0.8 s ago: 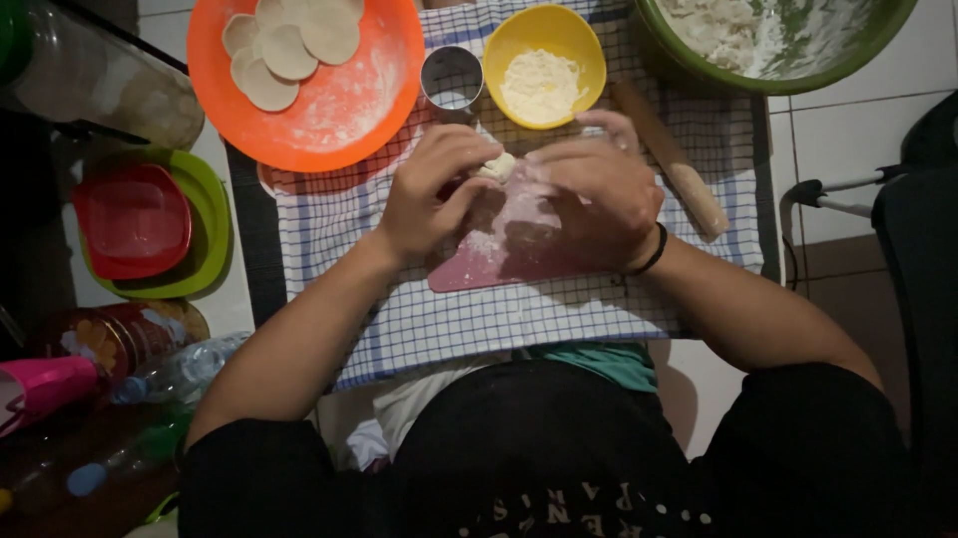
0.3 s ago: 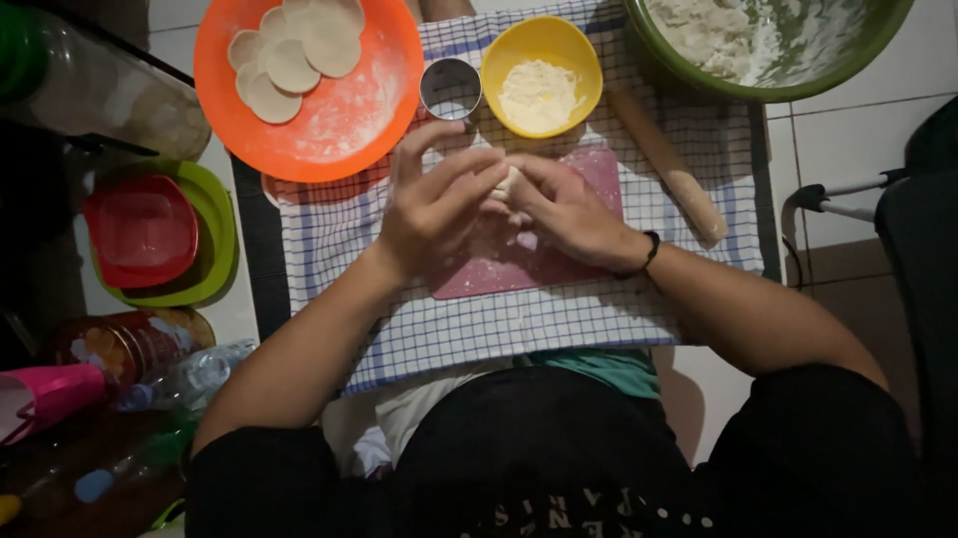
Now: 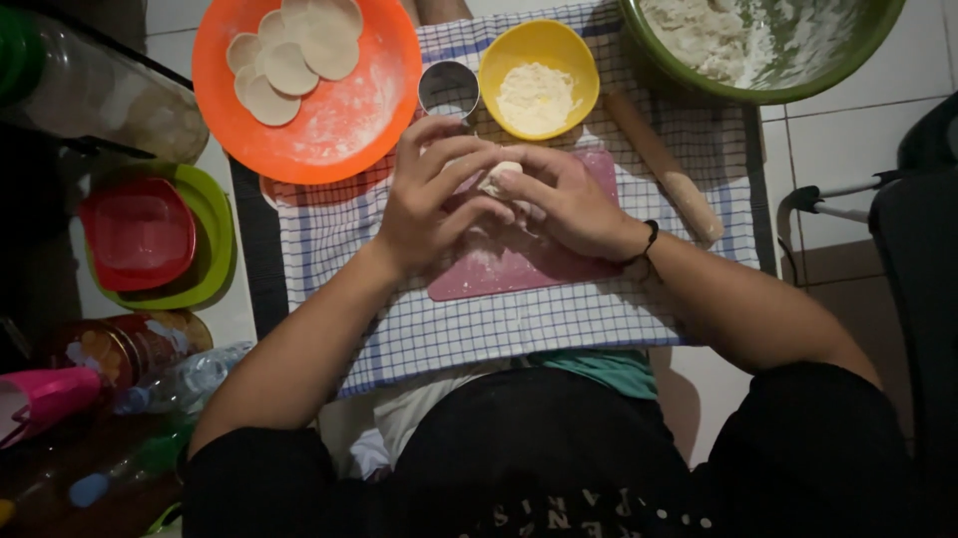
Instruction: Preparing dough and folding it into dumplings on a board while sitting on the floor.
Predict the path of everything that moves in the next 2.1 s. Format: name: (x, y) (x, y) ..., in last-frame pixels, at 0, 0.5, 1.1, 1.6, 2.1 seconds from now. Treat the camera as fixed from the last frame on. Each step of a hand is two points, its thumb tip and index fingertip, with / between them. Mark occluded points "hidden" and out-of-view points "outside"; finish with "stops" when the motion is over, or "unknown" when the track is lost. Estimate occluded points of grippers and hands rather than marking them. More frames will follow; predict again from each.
left hand: (509, 206)/(500, 147) (507, 209)/(496, 150) (457, 153)/(476, 149) (454, 152)/(476, 156) (454, 153)/(474, 160)
right hand: (505, 180)/(486, 171) (503, 183)/(487, 177) (507, 184)/(481, 148) (501, 190)/(478, 143) (509, 183)/(486, 162)

